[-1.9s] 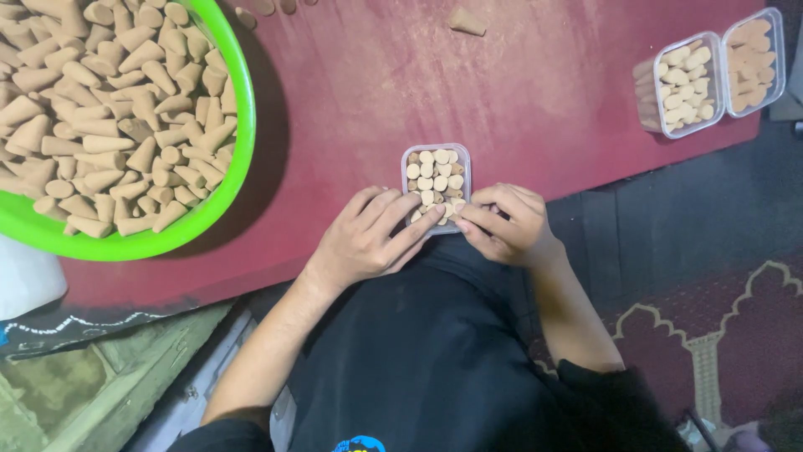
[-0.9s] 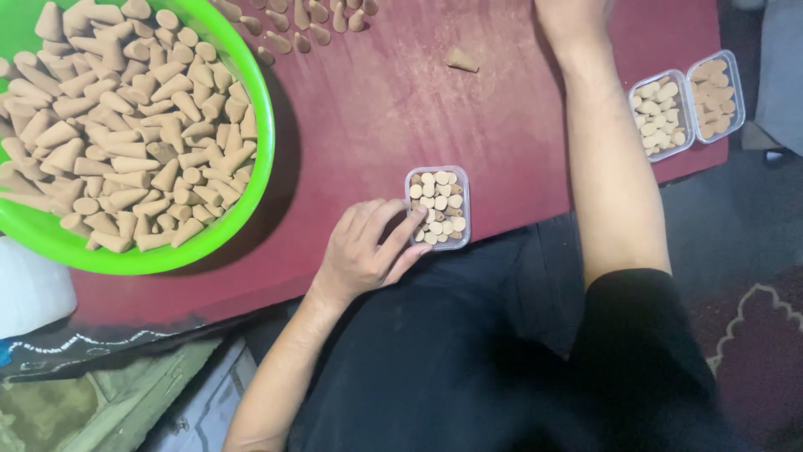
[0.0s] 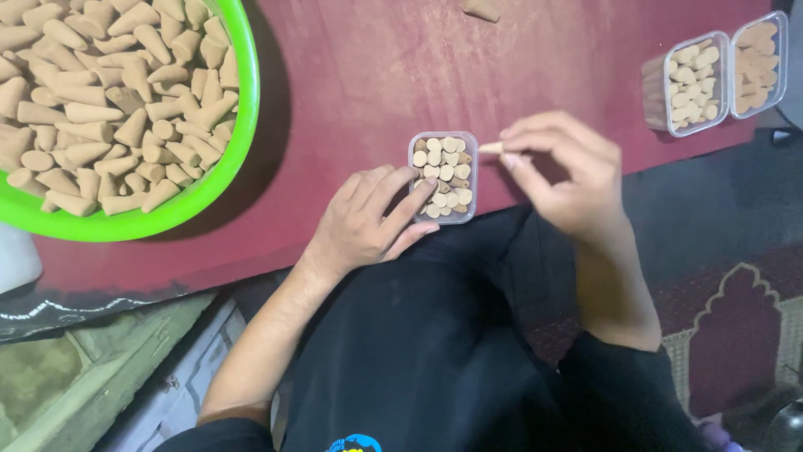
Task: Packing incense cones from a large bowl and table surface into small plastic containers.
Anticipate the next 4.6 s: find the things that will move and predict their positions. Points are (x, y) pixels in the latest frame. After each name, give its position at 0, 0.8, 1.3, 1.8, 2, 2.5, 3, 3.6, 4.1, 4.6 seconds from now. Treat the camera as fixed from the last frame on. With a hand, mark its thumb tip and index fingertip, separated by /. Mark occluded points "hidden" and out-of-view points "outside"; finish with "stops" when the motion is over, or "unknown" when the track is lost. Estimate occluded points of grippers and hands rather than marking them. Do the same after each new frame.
tan incense cone: (493, 148) (463, 193) hidden hidden hidden hidden hidden hidden hidden hidden
left hand: (434, 227)/(433, 181) (432, 228)/(427, 181) (432, 226)/(426, 171) (430, 223)/(410, 151) (431, 227)/(410, 153) (411, 169)/(396, 135) (429, 152)/(425, 135) (426, 174)/(407, 116) (411, 162)/(405, 119) (406, 161)/(401, 121)
right hand: (497, 153)/(501, 146) (448, 207)/(459, 197) (454, 203)/(457, 191) (429, 178)/(432, 164) (422, 177)/(429, 166) (472, 160)/(482, 123) (437, 140)/(449, 132) (440, 167)/(452, 127) (447, 158)/(453, 129) (467, 150)/(465, 121)

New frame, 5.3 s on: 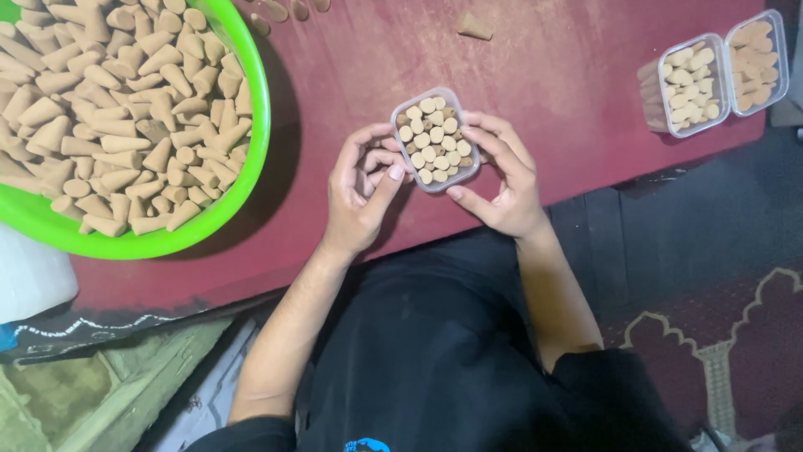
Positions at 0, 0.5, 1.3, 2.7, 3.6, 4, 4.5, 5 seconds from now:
small clear plastic container of incense cones: (435, 139) (440, 160) (500, 227) (772, 101) outside outside outside outside
left hand: (400, 167)/(390, 126) (407, 178)/(384, 131) (479, 260)/(480, 231) (369, 162)/(372, 167) (303, 171)/(289, 142) (306, 172)/(291, 140) (310, 172)/(293, 140) (321, 199)/(322, 190)
right hand: (445, 188)/(462, 128) (433, 196)/(461, 133) (493, 260)/(497, 218) (691, 146)/outside (784, 33)/outside outside (702, 20)/outside (596, 126)/(599, 91)

